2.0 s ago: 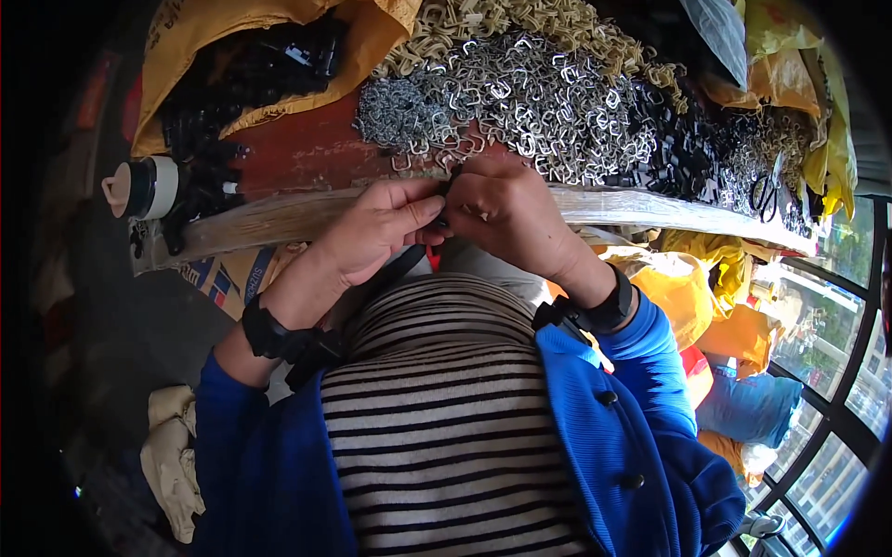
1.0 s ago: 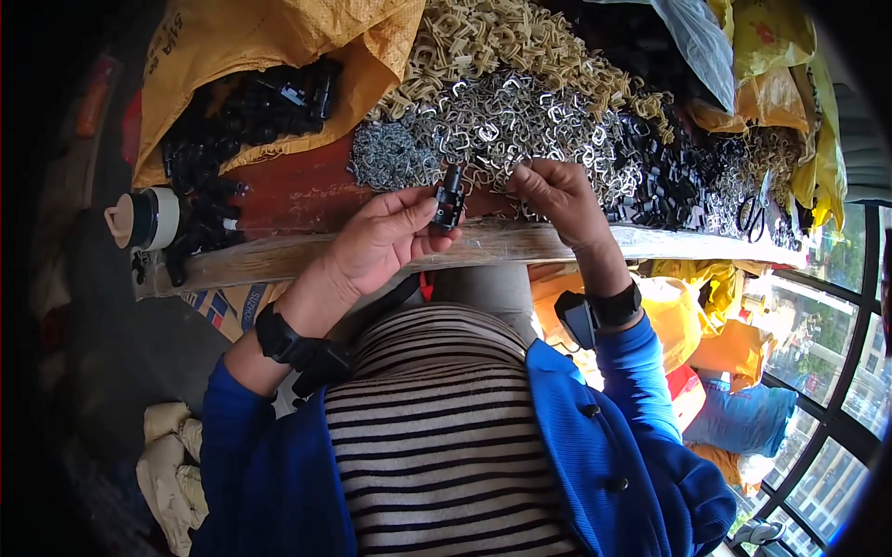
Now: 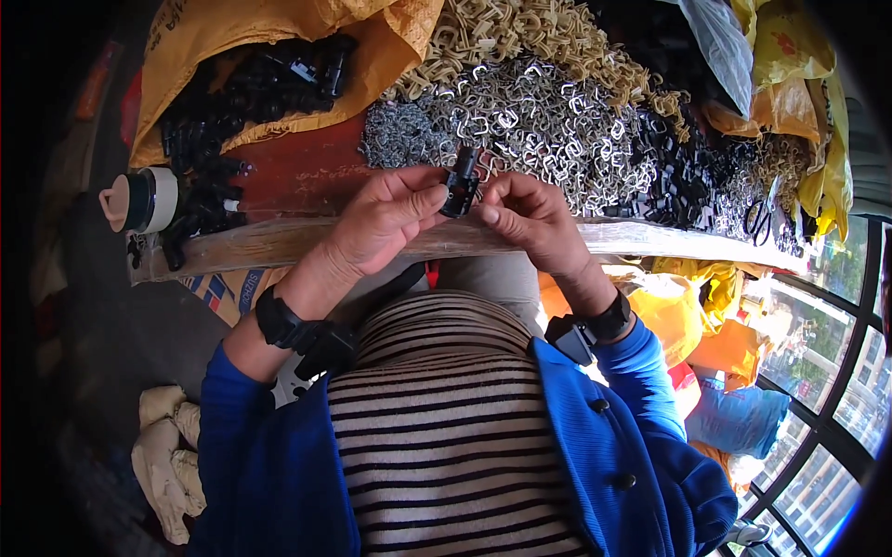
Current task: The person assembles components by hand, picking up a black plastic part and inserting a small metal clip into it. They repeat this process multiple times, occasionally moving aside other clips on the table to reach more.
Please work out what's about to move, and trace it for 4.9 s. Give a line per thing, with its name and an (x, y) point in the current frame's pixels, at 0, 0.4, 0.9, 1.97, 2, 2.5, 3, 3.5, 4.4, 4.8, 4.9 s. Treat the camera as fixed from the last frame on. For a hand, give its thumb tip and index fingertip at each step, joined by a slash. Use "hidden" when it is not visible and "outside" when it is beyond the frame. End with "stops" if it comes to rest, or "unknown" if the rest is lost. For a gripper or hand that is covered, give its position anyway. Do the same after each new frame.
black plastic cylindrical part: (461, 185) (454, 184) (469, 214) (471, 239) (471, 238) (457, 195) (441, 204) (453, 209) (429, 197) (431, 165) (424, 171)
silver metal clip: (477, 196) (483, 182) (476, 222) hidden hidden hidden hidden hidden hidden hidden hidden
left hand: (438, 191)/(464, 180) (432, 189)/(458, 178) (445, 214)/(472, 207) (457, 266)/(470, 219) (456, 264)/(469, 217) (444, 219)/(454, 187) (421, 192)/(441, 200) (424, 188)/(450, 209) (406, 196)/(430, 201) (402, 173)/(432, 172) (399, 176)/(429, 175)
right hand: (488, 206)/(487, 213) (503, 188)/(499, 193) (487, 238)/(495, 229) (473, 268)/(499, 218) (473, 266)/(498, 216) (466, 225)/(482, 184) (457, 214)/(466, 206) (464, 218)/(475, 213) (475, 167)/(484, 155) (517, 64)/(526, 57) (529, 85)/(536, 79)

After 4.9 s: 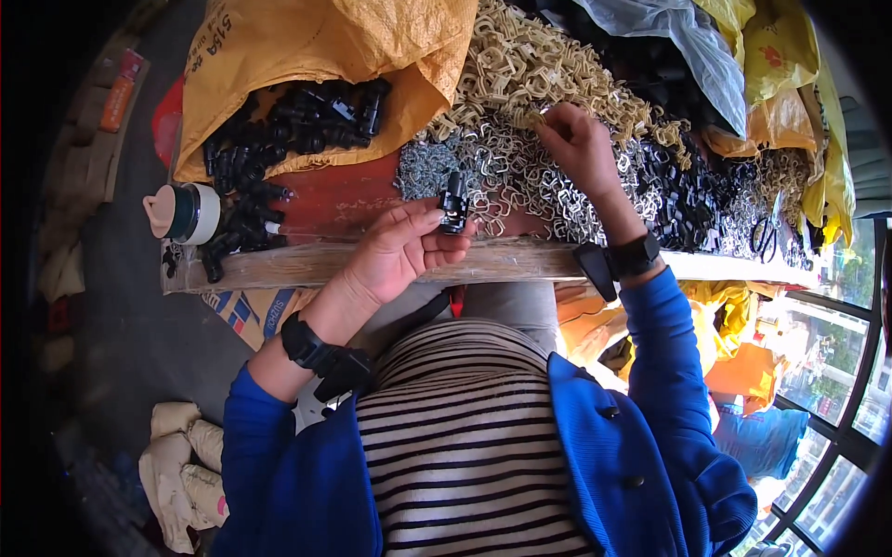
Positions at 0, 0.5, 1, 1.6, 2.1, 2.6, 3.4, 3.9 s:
black plastic cylindrical part: (453, 205) (469, 208) (474, 207) (476, 218) (482, 223) (484, 228) (480, 223) (492, 222)
beige plastic clip: (541, 117) (549, 182) (535, 189) (546, 199) (487, 240) (484, 230) (477, 228) (491, 227)
left hand: (431, 209)/(458, 208) (450, 214)/(471, 206) (452, 211)/(476, 205) (453, 222)/(477, 215) (458, 235)/(481, 220) (462, 235)/(485, 227) (467, 226)/(489, 227) (476, 224)/(494, 223)
right hand: (543, 126)/(548, 120) (556, 183)/(555, 178) (537, 186)/(549, 196) (551, 204)/(555, 200) (492, 231)/(496, 233) (491, 219)/(498, 224) (609, 228)/(622, 224) (612, 206)/(612, 206)

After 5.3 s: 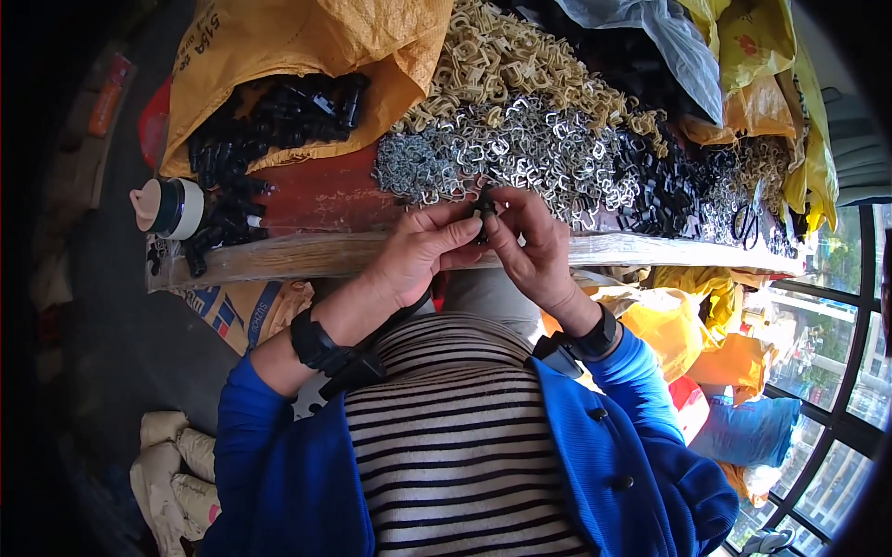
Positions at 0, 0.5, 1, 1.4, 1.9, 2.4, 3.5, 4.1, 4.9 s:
black plastic cylindrical part: (484, 216) (493, 224) (474, 199) (464, 195) (473, 181) (457, 234) hidden hidden hidden
beige plastic clip: (479, 216) (476, 211) (472, 206) (462, 202) (464, 187) (459, 232) hidden hidden hidden
black handle with strap: hidden hidden hidden hidden (597, 153) (509, 236) (494, 248) (522, 240) (524, 240)
left hand: (469, 218)/(485, 210) (476, 223)/(496, 227) (464, 195)/(477, 210) (458, 192)/(469, 198) (453, 179)/(467, 171) (466, 244)/(473, 220) (478, 224)/(483, 202) (504, 241)/(505, 211) (516, 254)/(511, 216)
right hand: (488, 221)/(494, 199) (481, 243)/(492, 215) (638, 97)/(642, 95) (628, 69)/(651, 59) (605, 132)/(578, 121) (506, 204)/(483, 214) (490, 260)/(466, 200) (535, 268)/(502, 187) (547, 232)/(500, 201)

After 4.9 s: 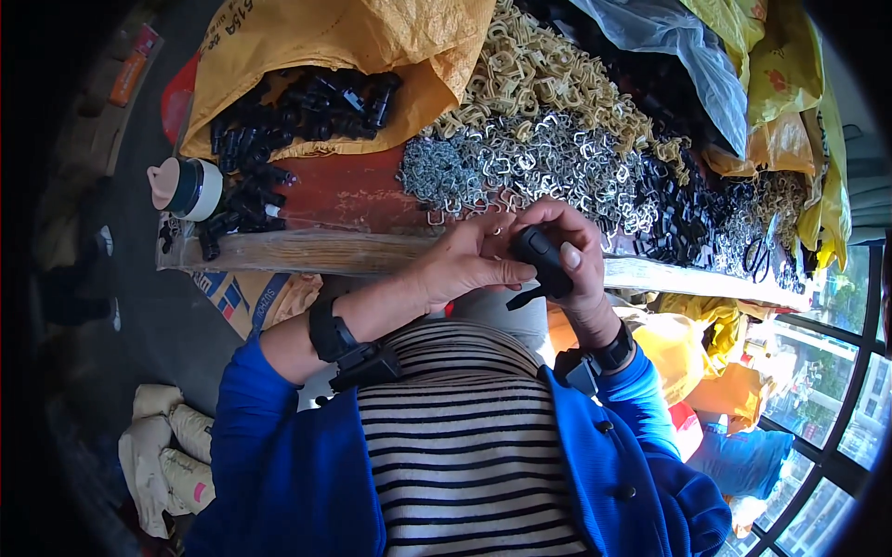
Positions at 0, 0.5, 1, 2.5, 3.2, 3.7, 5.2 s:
black handle with strap: (542, 259) (642, 336) hidden hidden hidden hidden hidden
black plastic cylindrical part: hidden hidden hidden (420, 203) (407, 191) (403, 185) (451, 203)
small metal spring: hidden hidden hidden (445, 197) (440, 214) (447, 194) (456, 219)
left hand: (533, 273)/(531, 233) (415, 214)/(408, 167) (350, 140)/(352, 118) (445, 211)/(441, 206) (435, 195)/(433, 195) (429, 189)/(428, 191) (434, 201)/(442, 181)
right hand: (567, 255)/(522, 218) (643, 322)/(633, 314) (611, 325)/(610, 320) (458, 199)/(456, 191) (449, 209)/(454, 197) (458, 196)/(459, 181) (461, 216)/(465, 195)

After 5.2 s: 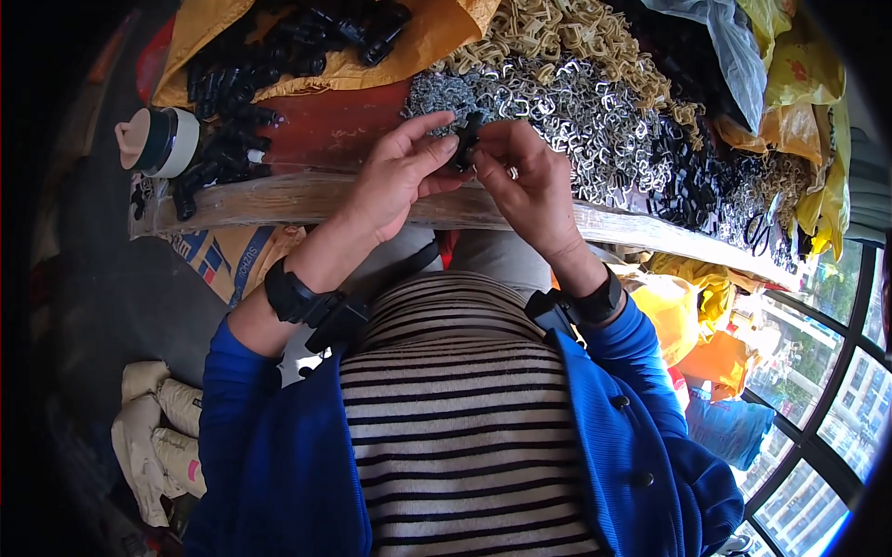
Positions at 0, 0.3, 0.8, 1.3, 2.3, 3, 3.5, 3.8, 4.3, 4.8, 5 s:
black plastic cylindrical part: (467, 143) (469, 146) (469, 163) (476, 161) (465, 157) (461, 155) (461, 156) (458, 153) (463, 150) (471, 154) (500, 165)
silver metal clip: hidden hidden hidden hidden hidden hidden hidden hidden (583, 156) (577, 154) (521, 161)
left hand: (449, 140)/(456, 121) (451, 147)/(451, 124) (454, 161)/(455, 137) (447, 155)/(457, 138) (440, 152)/(453, 137) (439, 149)/(449, 132) (440, 153)/(459, 137) (441, 151)/(460, 133) (445, 149)/(465, 134) (449, 152)/(469, 137) (476, 158)/(496, 141)
right hand: (479, 158)/(484, 136) (479, 163)/(487, 133) (477, 175)/(476, 139) (476, 176)/(492, 128) (468, 220)/(467, 166) (476, 218)/(472, 162) (593, 154)/(597, 140) (605, 143)/(607, 135) (597, 140)/(594, 138) (588, 140)/(581, 142) (543, 157)/(536, 163)

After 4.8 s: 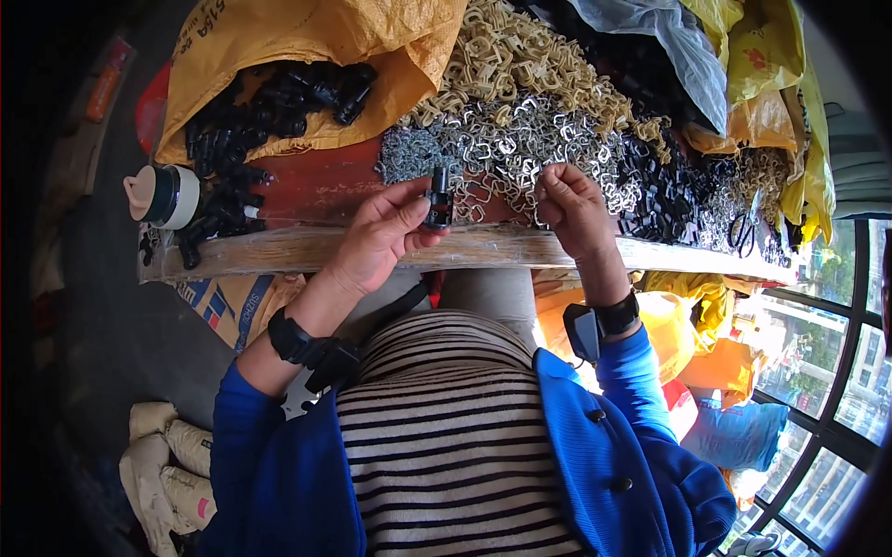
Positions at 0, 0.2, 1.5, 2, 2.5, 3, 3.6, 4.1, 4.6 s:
black plastic cylindrical part: (439, 199) (464, 207) (460, 207) (461, 208) (461, 206) (455, 202) (461, 199) (462, 210) (470, 215)
silver metal clip: (541, 187) (485, 201) (472, 207) (468, 215) hidden hidden hidden hidden hidden
beige plastic clip: hidden hidden hidden hidden hidden hidden (478, 201) (466, 216) (467, 214)
left hand: (418, 200)/(437, 184) (440, 204)/(459, 185) (441, 206)/(459, 193) (439, 204)/(456, 201) (444, 213)/(461, 206) (438, 210)/(454, 206) (443, 205)/(458, 197) (445, 213)/(463, 209) (450, 215)/(467, 215)
right hand: (549, 172)/(543, 175) (505, 195)/(499, 201) (488, 207)/(486, 210) (472, 217)/(479, 217) (465, 225)/(478, 216) (508, 133)/(511, 118) (490, 190)/(486, 203) (474, 211)/(479, 206) (470, 215)/(476, 213)

